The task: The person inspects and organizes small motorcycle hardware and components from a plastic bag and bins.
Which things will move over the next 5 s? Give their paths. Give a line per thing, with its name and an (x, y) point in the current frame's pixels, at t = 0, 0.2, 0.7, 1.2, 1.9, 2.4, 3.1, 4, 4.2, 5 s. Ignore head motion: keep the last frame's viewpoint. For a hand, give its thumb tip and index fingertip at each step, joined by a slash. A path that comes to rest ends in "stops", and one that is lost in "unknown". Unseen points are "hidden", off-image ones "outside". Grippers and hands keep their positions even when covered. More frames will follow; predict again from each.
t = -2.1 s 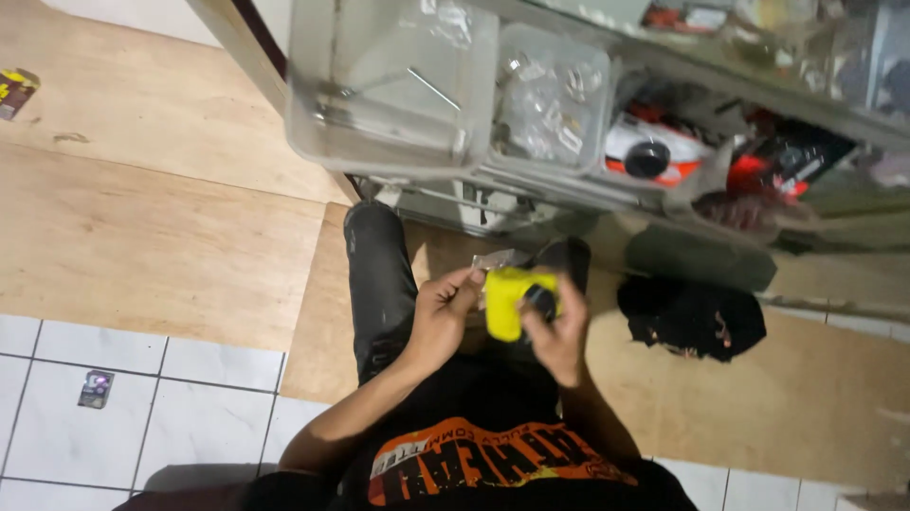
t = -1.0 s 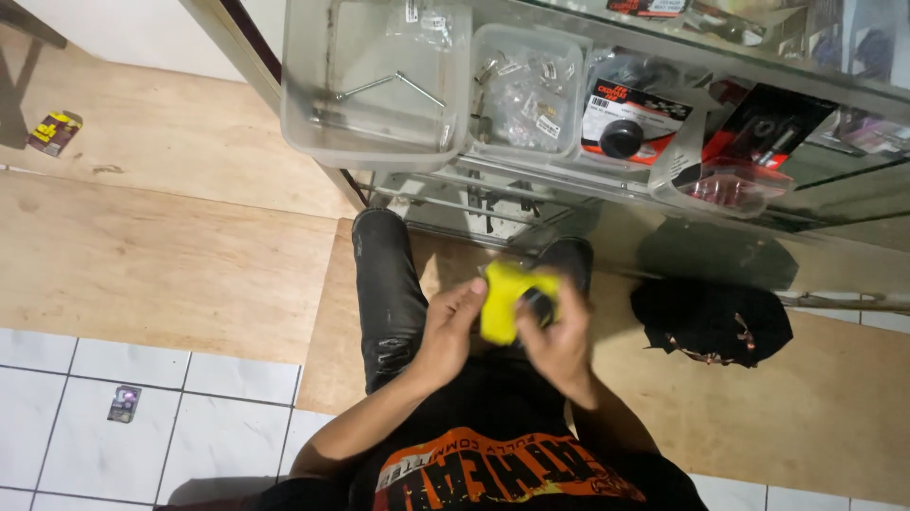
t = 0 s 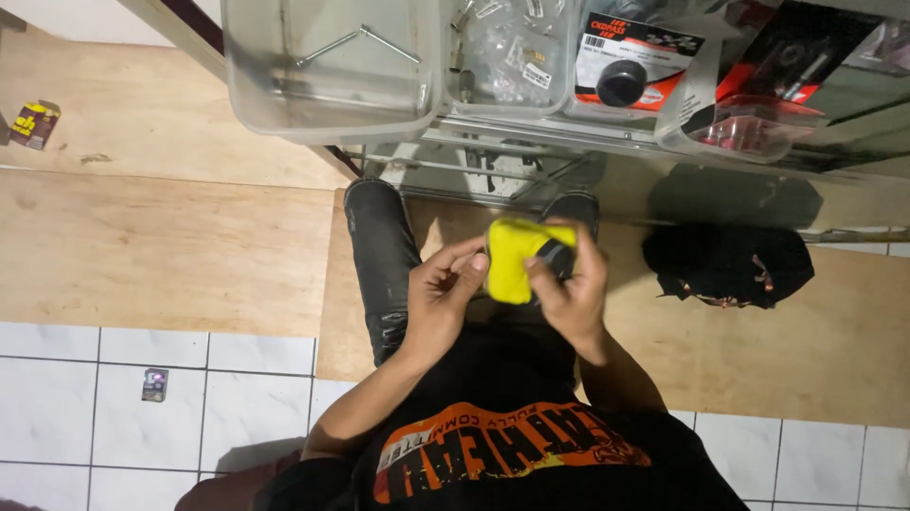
yellow and black cloth: (526, 260) (531, 276) (527, 280) (529, 274) (513, 322) (513, 336) (520, 260) (506, 245) (480, 283) (525, 259)
small parts bag with red-and-white label: hidden (490, 258) (478, 255) (474, 261) (487, 273) (502, 292) (472, 256) (462, 249) (464, 238) (464, 253)
left hand: (481, 261)/(490, 240) (482, 262)/(492, 253) (491, 264)/(497, 252) (480, 261)/(489, 250) (496, 291)/(503, 283) (464, 282)/(483, 240) (474, 260)/(492, 237) (456, 258)/(486, 242) (433, 248)/(470, 232) (460, 251)/(472, 241)
right hand: (532, 256)/(544, 227) (537, 273)/(539, 246) (533, 281)/(536, 252) (535, 271)/(538, 247) (529, 328)/(512, 275) (523, 353)/(521, 319) (524, 260)/(536, 225) (511, 245)/(525, 211) (481, 288)/(486, 249) (526, 260)/(538, 226)

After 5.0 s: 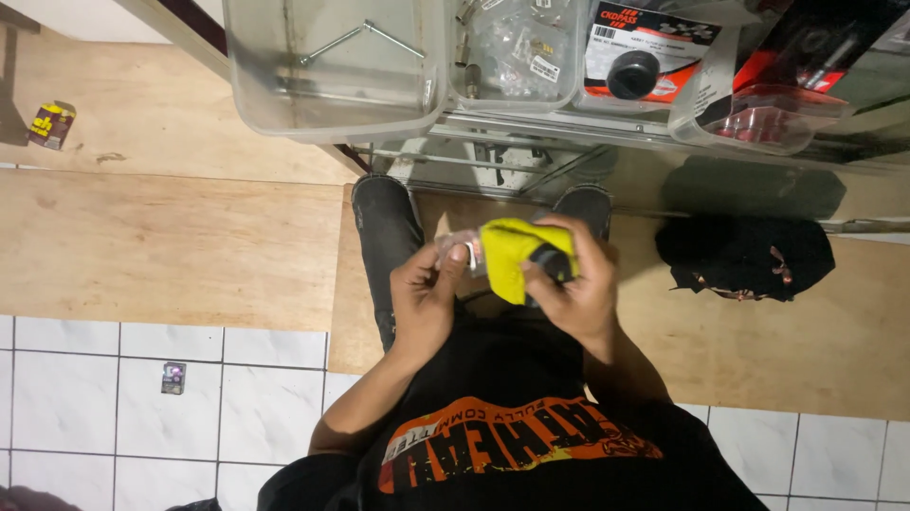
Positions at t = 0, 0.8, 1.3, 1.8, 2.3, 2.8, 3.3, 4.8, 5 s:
yellow and black cloth: (525, 258) (494, 266) (499, 252) (513, 244) (503, 256) (524, 249) (532, 259) (545, 253) (515, 275)
small parts bag with red-and-white label: (464, 253) (469, 228) (462, 230) (467, 248) (458, 234) (465, 247) (466, 244) (478, 245) (484, 244)
left hand: (460, 250)/(472, 240) (438, 241)/(473, 224) (450, 249)/(484, 236) (455, 258)/(479, 235) (460, 255)/(472, 226) (454, 251)/(471, 235) (451, 248)/(468, 234) (463, 251)/(482, 239) (473, 257)/(496, 247)
right hand: (526, 259)/(538, 224) (497, 267)/(499, 236) (506, 251)/(513, 215) (518, 241)/(532, 209) (506, 257)/(519, 224) (529, 247)/(542, 214) (536, 259)/(541, 229) (547, 254)/(564, 226) (518, 280)/(533, 247)

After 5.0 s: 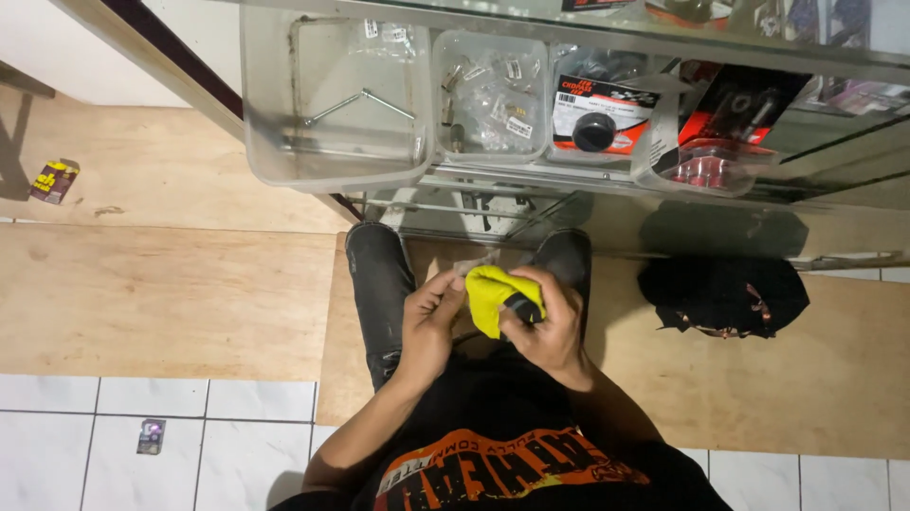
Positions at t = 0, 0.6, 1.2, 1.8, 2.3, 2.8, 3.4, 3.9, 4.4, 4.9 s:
yellow and black cloth: (500, 298) (510, 291) (516, 285) (494, 299) (485, 306) (486, 302) (512, 283) (556, 279) (550, 278) (533, 277)
small parts bag with red-and-white label: (471, 270) (468, 274) (464, 278) (468, 264) (467, 260) (466, 262) (467, 266) (511, 104) (504, 116) (504, 116)
small clear bag of hardware with white label: (373, 30) (373, 30) (373, 30) (373, 30) (373, 30) (373, 30) (373, 30) (373, 30) (373, 30) (351, 29)
left hand: (461, 283)/(482, 273) (458, 282)/(478, 269) (460, 280)/(475, 265) (451, 281)/(471, 260) (445, 273)/(470, 261) (448, 274)/(474, 263) (458, 268)/(468, 250) (516, 78)/(521, 67) (504, 101)/(487, 87) (360, 54)/(357, 23)
right hand: (504, 303)/(516, 272) (511, 292)/(523, 264) (517, 289)/(534, 260) (497, 302)/(502, 271) (484, 304)/(488, 277) (489, 305)/(494, 272) (516, 283)/(528, 255) (558, 276)/(569, 261) (550, 274)/(560, 259) (534, 275)/(542, 261)

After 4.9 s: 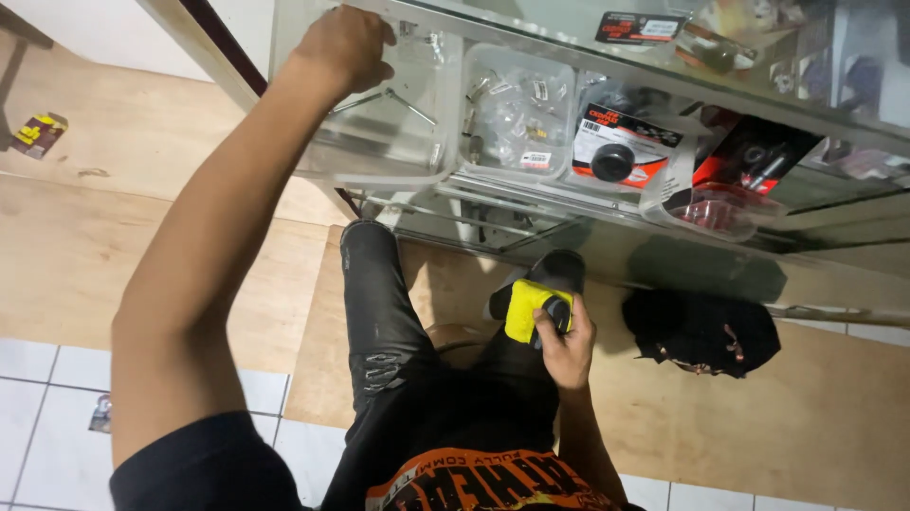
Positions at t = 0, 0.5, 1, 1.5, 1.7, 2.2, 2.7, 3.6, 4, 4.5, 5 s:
yellow and black cloth: (537, 311) (541, 308) (537, 309) (549, 305) (545, 307) (516, 289) (496, 320) (526, 298) (531, 290) (526, 291) (492, 321)
small clear bag of hardware with white label: (385, 45) (365, 47) (343, 48) (382, 138) (459, 262) (474, 290) (493, 278) (493, 295) (492, 306) (485, 303) (488, 277)
clear bag with metal part and barcode: (414, 35) (396, 55) (375, 77) (386, 168) (414, 168) stops
left hand: (390, 75)/(390, 44) (415, 23)/(419, 18) (371, 46)/(344, 34) (361, 145)/(372, 125) (434, 258)/(445, 233) (453, 292)/(470, 259) (473, 295)/(489, 264) (470, 295)/(503, 274) (470, 294)/(502, 291) (461, 295)/(499, 287) (450, 297)/(482, 267)
right hand: (539, 309)/(548, 296) (544, 305)/(555, 293) (538, 307)/(544, 293) (555, 304)/(562, 290) (551, 313)/(572, 290) (520, 299)/(522, 291) (479, 339)/(478, 335) (513, 305)/(519, 305) (532, 292)/(532, 286) (515, 299)/(517, 296) (475, 342)/(474, 343)

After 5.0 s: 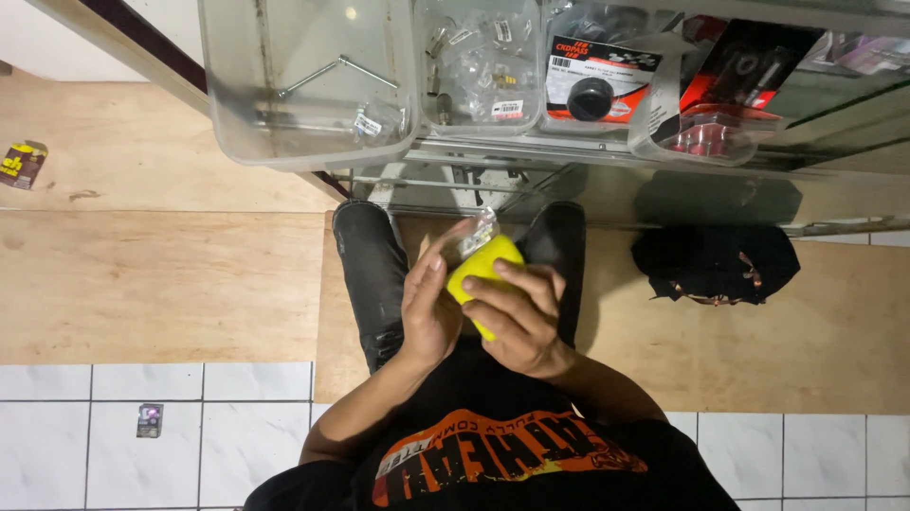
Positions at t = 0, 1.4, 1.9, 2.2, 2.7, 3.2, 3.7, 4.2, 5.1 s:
yellow and black cloth: (485, 280) (496, 254) (528, 233) (560, 255) (530, 307) (510, 299) (522, 305) (531, 251) (513, 252)
small clear bag of hardware with white label: (476, 234) (461, 263) (485, 267) (479, 260) (468, 259) (492, 248) (456, 250) (478, 268) (468, 262)
left hand: (437, 259)/(469, 224) (467, 268)/(477, 229) (468, 269)/(481, 238) (472, 267)/(479, 238) (451, 257)/(463, 236) (456, 281)/(456, 223) (450, 257)/(450, 226) (470, 274)/(487, 245) (463, 273)/(487, 246)
right hand: (470, 303)/(469, 304) (486, 266)/(486, 268) (538, 245)/(535, 223) (577, 264)/(587, 204) (543, 315)/(512, 244) (515, 311)/(512, 256) (537, 317)/(521, 257) (532, 253)/(560, 203) (516, 249)/(540, 206)

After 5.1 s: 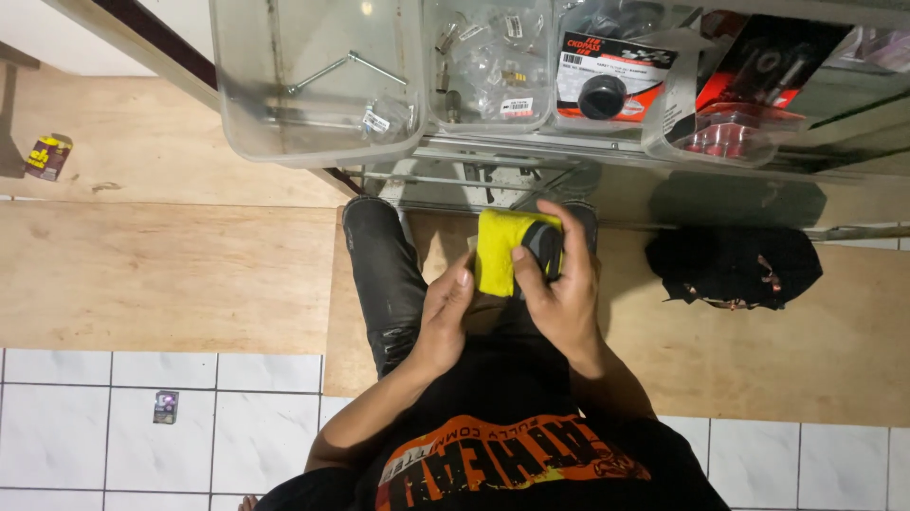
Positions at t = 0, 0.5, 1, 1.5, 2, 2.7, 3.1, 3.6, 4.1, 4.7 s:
yellow and black cloth: (516, 251) (522, 256) (502, 278) (499, 280) (499, 287) (513, 269) (533, 242) (517, 282) (530, 258) (508, 290)
small clear bag of hardware with white label: (471, 260) (477, 260) (472, 235) (467, 236) (476, 237) (482, 259) (486, 272) (470, 255) (471, 265) (471, 254)
left hand: (465, 271)/(491, 244) (469, 274)/(500, 260) (446, 264)/(473, 226) (443, 263)/(470, 221) (445, 261)/(474, 225) (463, 280)/(494, 252) (477, 285)/(493, 248) (470, 281)/(475, 239) stops
right hand: (519, 249)/(545, 204) (526, 251)/(547, 211) (513, 270)/(530, 229) (505, 275)/(518, 234) (501, 283)/(510, 244) (521, 264)/(542, 229) (535, 240)/(562, 207) (518, 281)/(530, 241) (525, 263)/(544, 224) (509, 291)/(526, 257)

